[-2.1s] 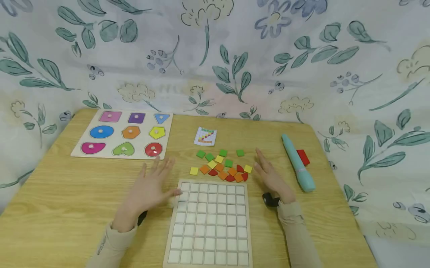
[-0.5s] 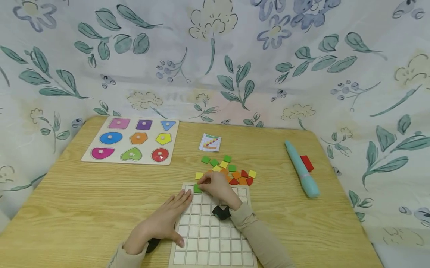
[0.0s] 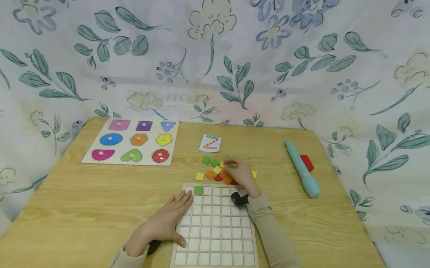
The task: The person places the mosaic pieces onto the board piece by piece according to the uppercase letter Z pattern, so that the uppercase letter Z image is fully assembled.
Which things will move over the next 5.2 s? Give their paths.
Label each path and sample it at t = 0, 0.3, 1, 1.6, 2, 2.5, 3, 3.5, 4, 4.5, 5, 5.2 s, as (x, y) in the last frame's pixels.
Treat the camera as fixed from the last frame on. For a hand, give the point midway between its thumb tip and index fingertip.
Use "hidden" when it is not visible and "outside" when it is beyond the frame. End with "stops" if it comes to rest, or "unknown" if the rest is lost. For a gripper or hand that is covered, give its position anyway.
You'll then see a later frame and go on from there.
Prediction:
green square tile: (233, 168) (233, 168) (227, 171) (230, 171) (232, 171) (214, 182) (207, 190) stops
green square tile: (214, 163) (214, 163) (214, 163) (214, 163) (214, 163) (214, 163) (214, 163) (214, 163) (218, 162) (218, 187) stops
right hand: (218, 166) (231, 164) (222, 168) (222, 171) (224, 170) (209, 177) (200, 187) (205, 160) (212, 163) (213, 185) (214, 170) (225, 155)

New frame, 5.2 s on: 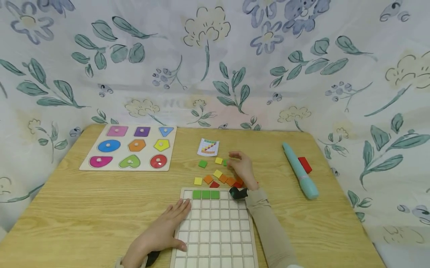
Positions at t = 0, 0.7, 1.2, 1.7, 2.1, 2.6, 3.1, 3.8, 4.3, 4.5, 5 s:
green square tile: (225, 162) (231, 165) (225, 193) stops
green square tile: (203, 164) (203, 164) (203, 164) (203, 164) (203, 164) (199, 169) (203, 173) (233, 195) stops
right hand: (223, 159) (226, 165) (221, 190) (213, 181) (201, 160) (195, 166) (198, 171) (227, 187) (234, 171) (239, 167) (244, 174)

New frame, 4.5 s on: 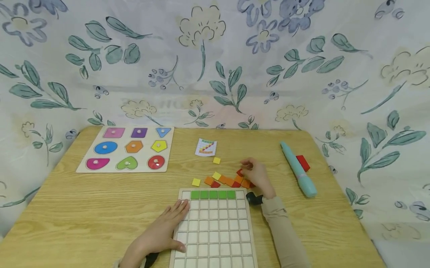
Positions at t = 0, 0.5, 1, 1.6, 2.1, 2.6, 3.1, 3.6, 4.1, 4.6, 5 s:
yellow square tile: (248, 175) (247, 174) (230, 191) (226, 198) (223, 203) stops
yellow square tile: (216, 176) (216, 176) (216, 176) (216, 176) (216, 176) (215, 173) (215, 188) (212, 209) (214, 214) stops
right hand: (237, 167) (242, 174) (225, 186) (213, 201) (209, 172) (207, 171) (210, 187) (207, 205) (208, 208) (207, 164) (210, 161)

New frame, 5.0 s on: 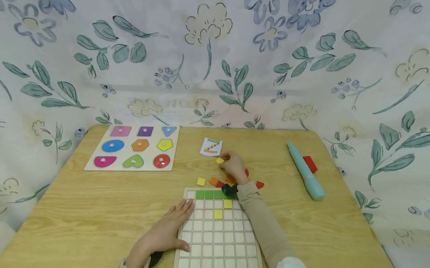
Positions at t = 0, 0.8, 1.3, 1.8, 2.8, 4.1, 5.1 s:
yellow square tile: (220, 161) (220, 166) (202, 183) (208, 225) stops
yellow square tile: (201, 182) (201, 182) (201, 182) (201, 182) (200, 183) (195, 236) (195, 236)
orange square tile: (214, 181) (214, 181) (214, 181) (214, 181) hidden (208, 182) (193, 181)
right hand: (216, 161) (215, 167) (199, 181) (203, 223) (196, 183) (196, 192) (196, 178)

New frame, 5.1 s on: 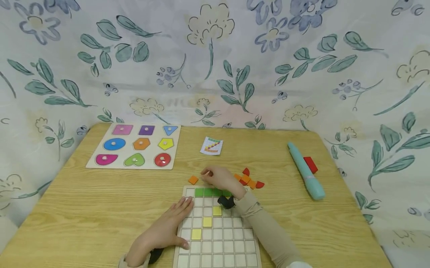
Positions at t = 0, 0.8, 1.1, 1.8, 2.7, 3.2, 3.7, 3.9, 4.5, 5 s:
orange square tile: (193, 180) (200, 182) (202, 196) (195, 247) stops
orange square tile: (229, 179) (229, 179) (229, 179) (229, 179) (231, 180) (211, 220) (204, 256) (203, 258) (205, 246) (206, 248)
right hand: (197, 177) (196, 180) (197, 197) (192, 237) (224, 183) (208, 218) (202, 246) (197, 251) (201, 247) (203, 247)

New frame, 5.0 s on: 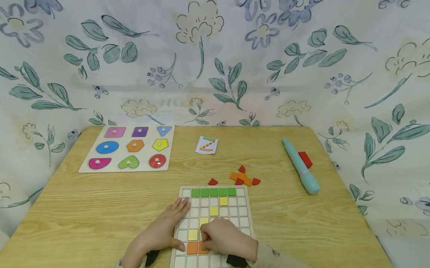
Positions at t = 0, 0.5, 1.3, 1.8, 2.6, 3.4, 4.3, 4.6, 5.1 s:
orange square tile: (234, 176) (234, 176) (228, 177) (235, 177) (213, 240) (213, 242) (211, 239) stops
orange square tile: (248, 182) (248, 182) (248, 182) (248, 182) (248, 182) (248, 182) (247, 179) (247, 180) (231, 203)
wooden grid mosaic board: (214, 228) (214, 228) (214, 228) (214, 228) (214, 228) (213, 224) (212, 223) (209, 221) (209, 221)
right hand: (200, 247) (229, 176) (224, 174) (226, 180) (208, 237) (206, 239) (244, 180) (245, 182) (228, 203)

